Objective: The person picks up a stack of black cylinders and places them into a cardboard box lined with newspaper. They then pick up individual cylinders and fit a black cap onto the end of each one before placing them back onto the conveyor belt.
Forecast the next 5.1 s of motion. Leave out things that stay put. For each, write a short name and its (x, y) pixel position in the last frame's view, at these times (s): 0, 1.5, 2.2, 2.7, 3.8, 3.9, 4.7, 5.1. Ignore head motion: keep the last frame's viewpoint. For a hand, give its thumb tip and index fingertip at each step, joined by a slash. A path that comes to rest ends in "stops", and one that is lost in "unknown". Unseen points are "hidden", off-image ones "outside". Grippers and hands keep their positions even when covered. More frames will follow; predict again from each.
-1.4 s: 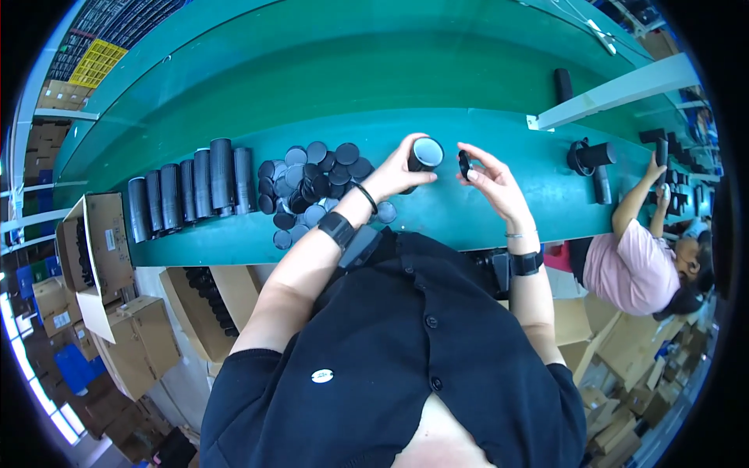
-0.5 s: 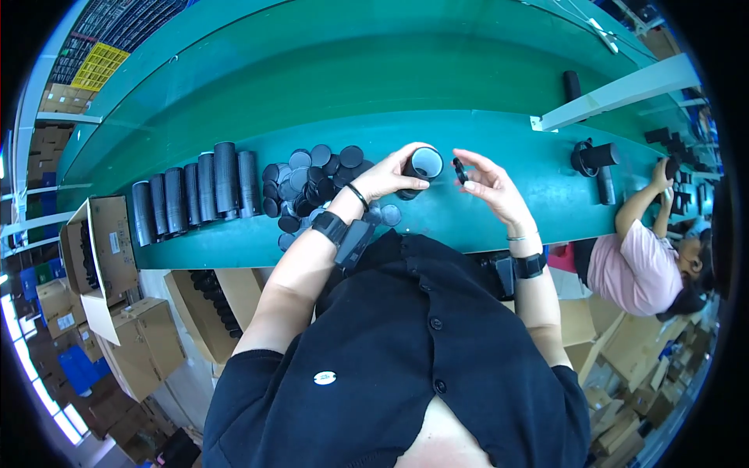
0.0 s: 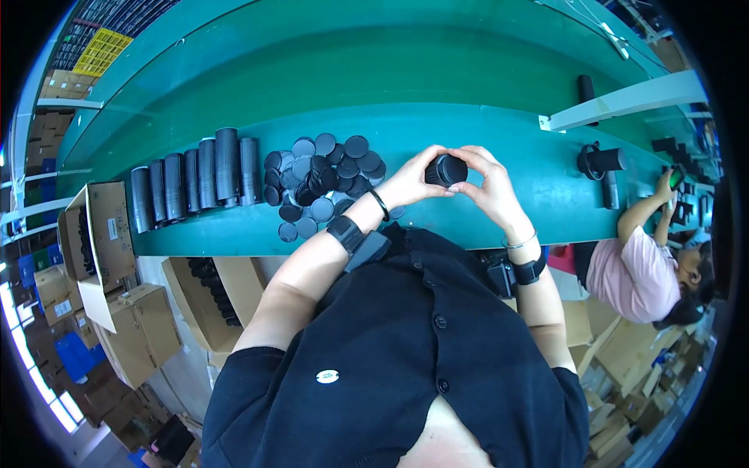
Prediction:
black cylinder: (440, 172) (438, 180) (420, 157) (520, 74) hidden hidden hidden hidden
pink plastic stool: hidden hidden hidden hidden (342, 350) (344, 350) (359, 352) (359, 352)
left hand: (453, 195)/(451, 155) (452, 195)/(450, 154) (391, 120)/(413, 121) (351, 156)/(364, 154) (313, 346)/(317, 344) (314, 349)/(318, 347) (323, 365)/(328, 360) (353, 382)/(354, 376)
right hand: (457, 189)/(452, 153) (453, 180)/(445, 166) (444, 190)/(446, 155) (512, 88)/(522, 91) (211, 320)/(214, 321) (206, 326)/(210, 327) (211, 416)/(214, 416) (298, 463)/(304, 462)

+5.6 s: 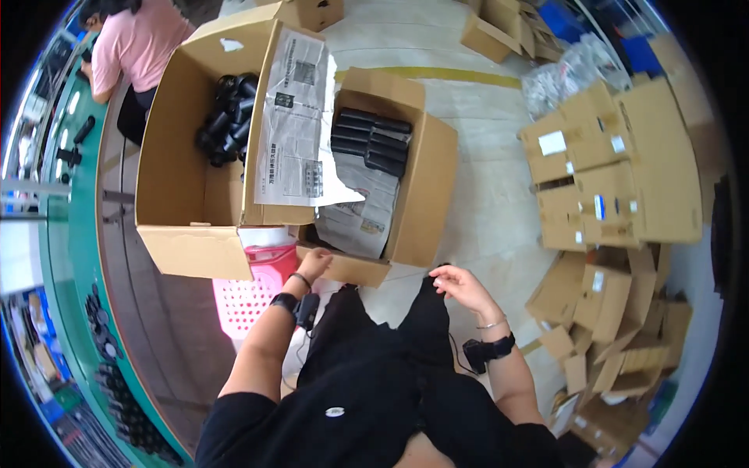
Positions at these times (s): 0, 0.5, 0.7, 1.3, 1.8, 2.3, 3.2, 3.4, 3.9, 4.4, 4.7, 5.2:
bunch of black cylinders: (371, 140) (371, 140) (371, 140) (364, 146) (355, 149) (352, 153) (387, 156) (387, 156) (389, 157) (389, 161) (387, 162) (385, 177)
left hand: (331, 255)/(331, 256) (366, 245)/(369, 247) (377, 206)/(379, 208) (345, 156)/(345, 158) (343, 154)/(336, 163) (339, 159)/(341, 157) (382, 170)/(371, 174) (382, 168)/(371, 172) (380, 170)/(385, 168) (371, 179)/(381, 173) (370, 180)/(380, 174) (371, 203)/(378, 194)
right hand: (436, 281)/(431, 277) (431, 184)/(429, 183) (413, 146)/(412, 145) (357, 124)/(359, 111) (354, 133)/(357, 119) (352, 140)/(351, 143) (398, 140)/(395, 127) (397, 139)/(391, 130) (400, 139)/(392, 133) (404, 140)/(392, 143) (403, 143)/(393, 150) (406, 159)/(392, 164)

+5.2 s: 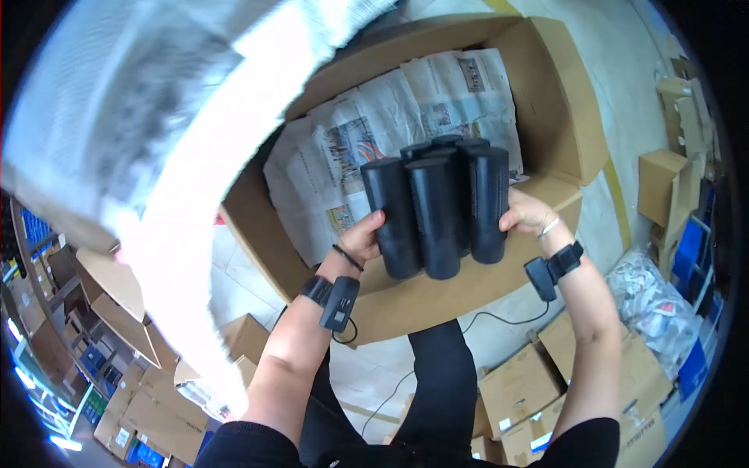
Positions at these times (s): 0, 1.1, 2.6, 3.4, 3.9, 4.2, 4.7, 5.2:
bunch of black cylinders: (438, 206) (208, 455) hidden hidden hidden hidden hidden hidden
left hand: (371, 213)/(401, 204) (170, 460)/(203, 433) unknown
right hand: (501, 228)/(471, 192) outside/(239, 429) unknown

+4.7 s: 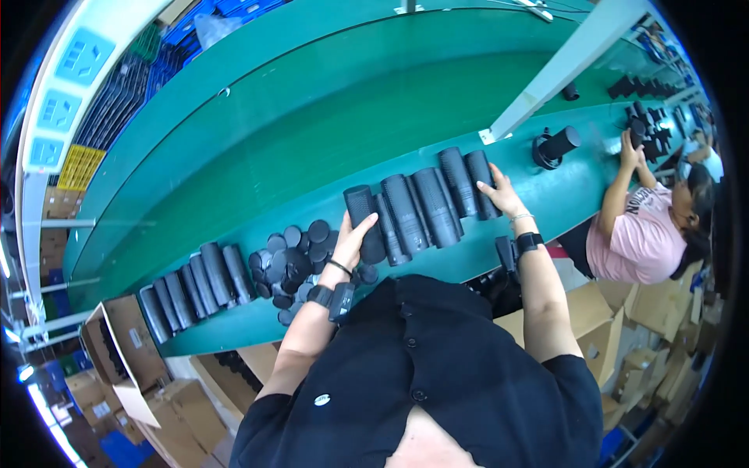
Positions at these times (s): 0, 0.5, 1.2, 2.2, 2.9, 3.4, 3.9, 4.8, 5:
black cylinder: (364, 222) (332, 246) (278, 256) (471, 98) (470, 83) stops
black cylinder: (390, 234) (390, 234) (390, 234) (365, 226) (350, 226) (346, 212) (455, 82) (453, 94) (453, 94)
black cylinder: (405, 214) (405, 214) (405, 214) (405, 214) (405, 214) (405, 214) (405, 214) (361, 212) (369, 223)
left hand: (376, 217)/(365, 204) (370, 247)/(353, 210) (338, 235)/(333, 214) (374, 230)/(359, 199) (369, 234)/(358, 208) (319, 206)/(325, 185) (365, 215)/(345, 206) (382, 231)/(365, 200) (391, 245)/(373, 205)
right hand: (479, 183)/(491, 163) (382, 210)/(369, 204) (339, 220)/(328, 215) (466, 107)/(471, 82) (377, 194)/(365, 195) (367, 232)/(352, 185) (460, 104)/(470, 76) (407, 145)/(402, 146) (380, 206)/(367, 205)

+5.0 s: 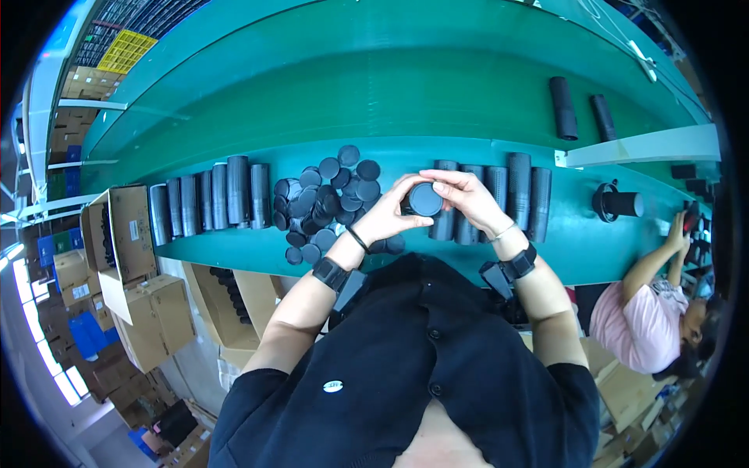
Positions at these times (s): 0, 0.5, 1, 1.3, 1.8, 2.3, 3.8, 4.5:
black cylinder: (423, 200) (398, 221) (372, 206) (386, 186) (521, 97) (565, 122) stops
black cylinder: (444, 216) (444, 216) (444, 216) (444, 216) (444, 216) (421, 196) (502, 106) (502, 106)
black cylinder: (469, 211) (469, 211) (469, 211) (469, 211) (469, 211) (469, 211) (427, 200) (416, 224)
left hand: (433, 228)/(429, 178) (412, 210)/(413, 194) (395, 199)/(399, 177) (364, 157)/(385, 146) (453, 198)/(428, 160) (425, 215)/(427, 175) (444, 194)/(417, 162) (428, 235)/(428, 203)
right hand: (437, 184)/(423, 177) (429, 211)/(419, 197) (415, 198)/(404, 183) (411, 213)/(410, 157) (514, 109)/(534, 95) (446, 170)/(435, 164) (476, 140)/(479, 123) (438, 219)/(428, 202)

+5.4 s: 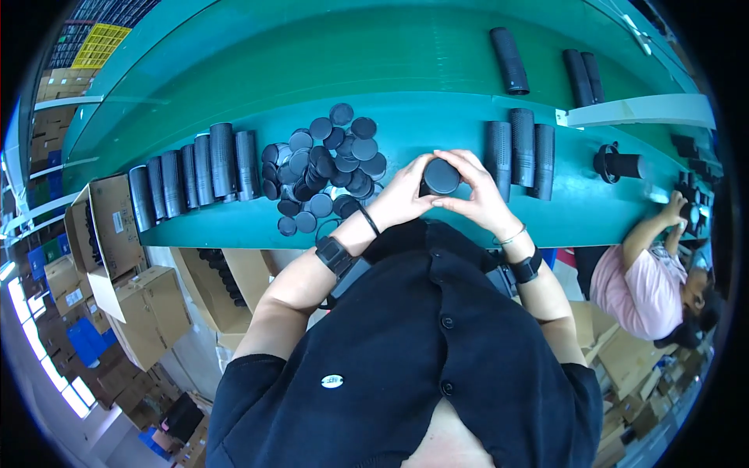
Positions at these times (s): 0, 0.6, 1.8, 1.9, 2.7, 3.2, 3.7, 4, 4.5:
black cylinder: (439, 178) (427, 126) (468, 46) stops
black cylinder: (499, 158) (499, 158) (470, 172) (472, 177) (384, 59) (403, 48) stops
black cylinder: (522, 147) (522, 147) (522, 147) (522, 147) (519, 133) (506, 145) (479, 163) (480, 157) (486, 154)
left hand: (444, 199)/(439, 156) (438, 131)/(416, 109) (467, 200)/(469, 153) (467, 203)/(468, 156) (395, 62)/(361, 50) (473, 123)/(458, 74) (471, 193)/(479, 145) (475, 185)/(471, 140) (483, 183)/(480, 138)
right hand: (438, 203)/(438, 154) (487, 161)/(509, 130) (482, 167)/(470, 151) (479, 173)/(469, 155) (500, 165)/(531, 136) (487, 173)/(506, 143) (490, 165)/(482, 146) (496, 163)/(487, 144) (493, 159)/(490, 136)

